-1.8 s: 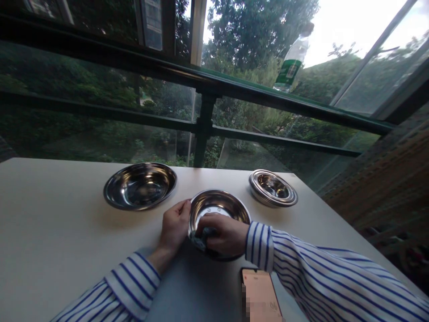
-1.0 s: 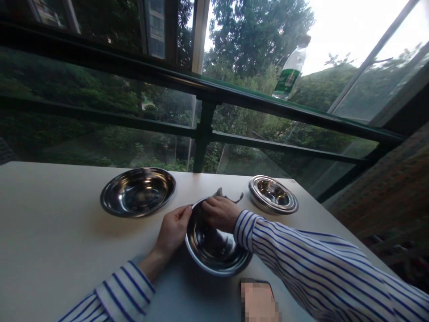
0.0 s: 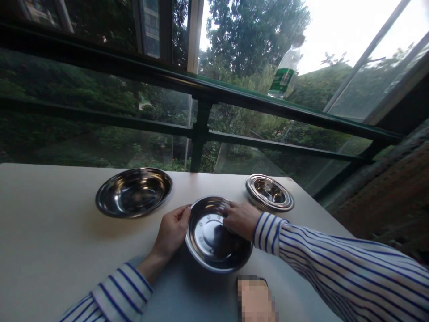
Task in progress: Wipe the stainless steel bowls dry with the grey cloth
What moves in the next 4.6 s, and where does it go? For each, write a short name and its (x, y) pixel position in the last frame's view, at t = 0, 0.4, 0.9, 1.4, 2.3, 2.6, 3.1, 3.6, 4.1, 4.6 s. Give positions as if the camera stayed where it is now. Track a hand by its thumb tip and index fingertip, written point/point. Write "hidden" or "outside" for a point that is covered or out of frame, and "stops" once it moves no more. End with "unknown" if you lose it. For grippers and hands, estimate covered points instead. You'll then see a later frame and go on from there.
round stainless steel bowl: (219, 235) (213, 227) (213, 231) (226, 235) (226, 235) (222, 229) (215, 231) stops
grey cloth: (229, 209) (195, 233) (217, 202) (213, 199) (255, 234) (227, 251) (209, 264) (212, 257) (215, 261) (232, 254)
left hand: (194, 207)/(199, 207) (188, 206)/(192, 204) (187, 201)/(192, 205) (219, 205)/(209, 187) (178, 231)/(172, 238) (190, 240)/(191, 250) (194, 249)/(195, 260) (193, 246)/(193, 258) (191, 245)/(191, 259) (189, 244)/(189, 258)
right hand: (225, 227)/(225, 231) (201, 236)/(190, 231) (221, 199)/(216, 193) (222, 210)/(216, 196) (267, 245)/(258, 233) (241, 269)/(229, 255) (217, 290)/(203, 274) (216, 288)/(201, 269) (224, 294)/(207, 275) (236, 286)/(219, 268)

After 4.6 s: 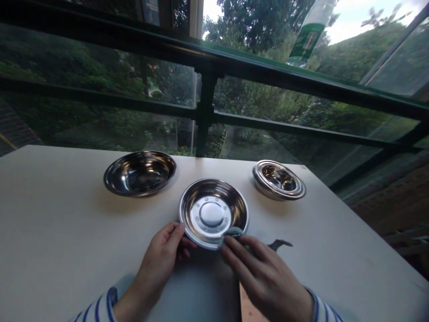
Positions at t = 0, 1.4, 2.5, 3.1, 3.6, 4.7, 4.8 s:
grey cloth: (231, 236) (224, 240) (245, 215) (245, 228) (244, 210) (233, 185) (232, 184)
left hand: (190, 224)/(190, 237) (182, 220)/(181, 220) (181, 219)/(175, 207) (182, 218)/(177, 206) (182, 219)/(181, 209) (187, 220)/(192, 209) (187, 221)/(192, 211)
right hand: (234, 265)/(218, 247) (228, 272)/(213, 255) (252, 237)/(239, 223) (253, 243)/(237, 229) (251, 215)/(237, 208) (237, 194)/(225, 193) (236, 194)/(225, 193)

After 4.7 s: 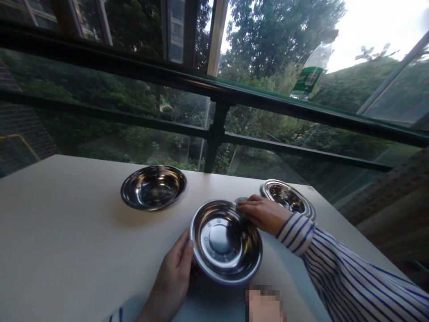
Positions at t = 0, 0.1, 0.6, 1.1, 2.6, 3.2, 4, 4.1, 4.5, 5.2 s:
round stainless steel bowl: (225, 242) (226, 242) (225, 245) (227, 247) (225, 236) (224, 236) (223, 238) (223, 238) (223, 237) (216, 225)
grey cloth: (241, 203) (240, 202) (204, 200) (207, 202) (196, 243) (194, 236) (241, 258) (251, 243) (242, 202) (220, 203)
left hand: (196, 238)/(200, 226) (197, 239)/(200, 228) (197, 236)/(199, 224) (200, 235)/(203, 221) (190, 226)/(201, 226) (187, 228)/(195, 225) (195, 234)/(197, 222) unknown
right hand: (245, 213)/(233, 211) (245, 213)/(233, 211) (206, 217)/(199, 217) (208, 218)/(201, 218) (201, 266)/(189, 267) (198, 262)/(188, 258) (253, 289)/(235, 280) (263, 264)/(245, 258) (246, 210)/(236, 206) (222, 195)/(212, 188)

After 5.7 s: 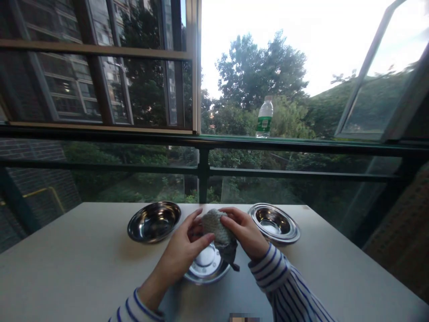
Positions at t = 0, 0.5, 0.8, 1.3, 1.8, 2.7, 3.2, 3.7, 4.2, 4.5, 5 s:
grey cloth: (219, 233) (224, 217) (228, 210) (227, 223) (225, 231) (246, 228) (243, 229) (246, 246) (244, 233) (233, 235) (225, 230)
left hand: (215, 233)/(204, 210) (211, 206)/(212, 209) (219, 209)/(209, 199) (218, 209)/(221, 209) (221, 213)/(220, 211) (231, 225)/(235, 225) (215, 199)/(211, 200) (216, 192)/(208, 191) (217, 204)/(216, 202) (210, 195)/(208, 194) (201, 191)/(197, 192)
right hand: (219, 216)/(215, 214) (237, 239)/(229, 205) (239, 214)/(232, 208) (245, 225)/(235, 217) (236, 218)/(230, 218) (256, 208)/(251, 208) (278, 212)/(267, 207) (280, 204)/(275, 203) (278, 200)/(274, 200) (270, 214)/(266, 204) (275, 205)/(274, 196)

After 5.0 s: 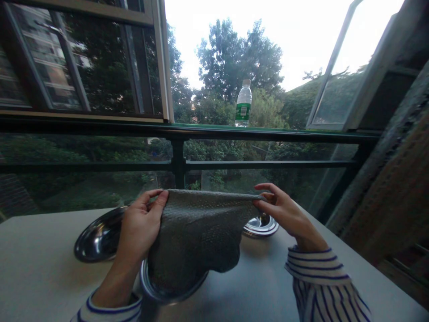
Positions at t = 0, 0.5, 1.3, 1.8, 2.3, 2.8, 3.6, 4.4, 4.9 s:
grey cloth: (200, 234) (206, 223) (203, 230) (203, 218) (198, 230) (210, 221) (208, 232) (207, 218) (211, 239)
left hand: (170, 192)/(166, 193) (179, 208)/(176, 194) (175, 196)/(173, 199) (204, 214)/(199, 198) (195, 210)/(196, 196) (183, 209)/(196, 203) (199, 222)/(200, 204) (203, 212)/(205, 206) (200, 206)/(203, 209)
right hand: (253, 200)/(252, 190) (249, 204)/(248, 185) (242, 200)/(239, 203) (216, 220)/(203, 211) (222, 210)/(224, 189) (226, 204)/(228, 192) (235, 224)/(229, 239) (221, 207)/(216, 196) (209, 216)/(202, 218)

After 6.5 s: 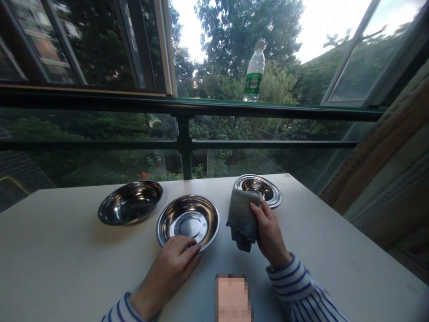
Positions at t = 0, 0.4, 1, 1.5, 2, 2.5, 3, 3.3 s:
round stainless steel bowl: (188, 224) (184, 218) (184, 206) (199, 195) (191, 194) (194, 197) (192, 194) (191, 195)
grey cloth: (243, 217) (241, 221) (236, 225) (229, 198) (201, 191) (202, 194) (198, 200) (197, 201)
left hand: (198, 253)/(202, 247) (190, 238)/(195, 229) (177, 193)/(176, 193) (198, 186)/(202, 188) (191, 184)/(197, 184) (194, 186)/(201, 186) (193, 186)/(200, 187) (191, 185)/(198, 187)
right hand: (251, 203)/(248, 198) (247, 205)/(244, 203) (241, 208)/(235, 205) (233, 197)/(230, 183) (202, 212)/(194, 196) (204, 215)/(195, 201) (203, 219)/(192, 207) (201, 222)/(189, 210)

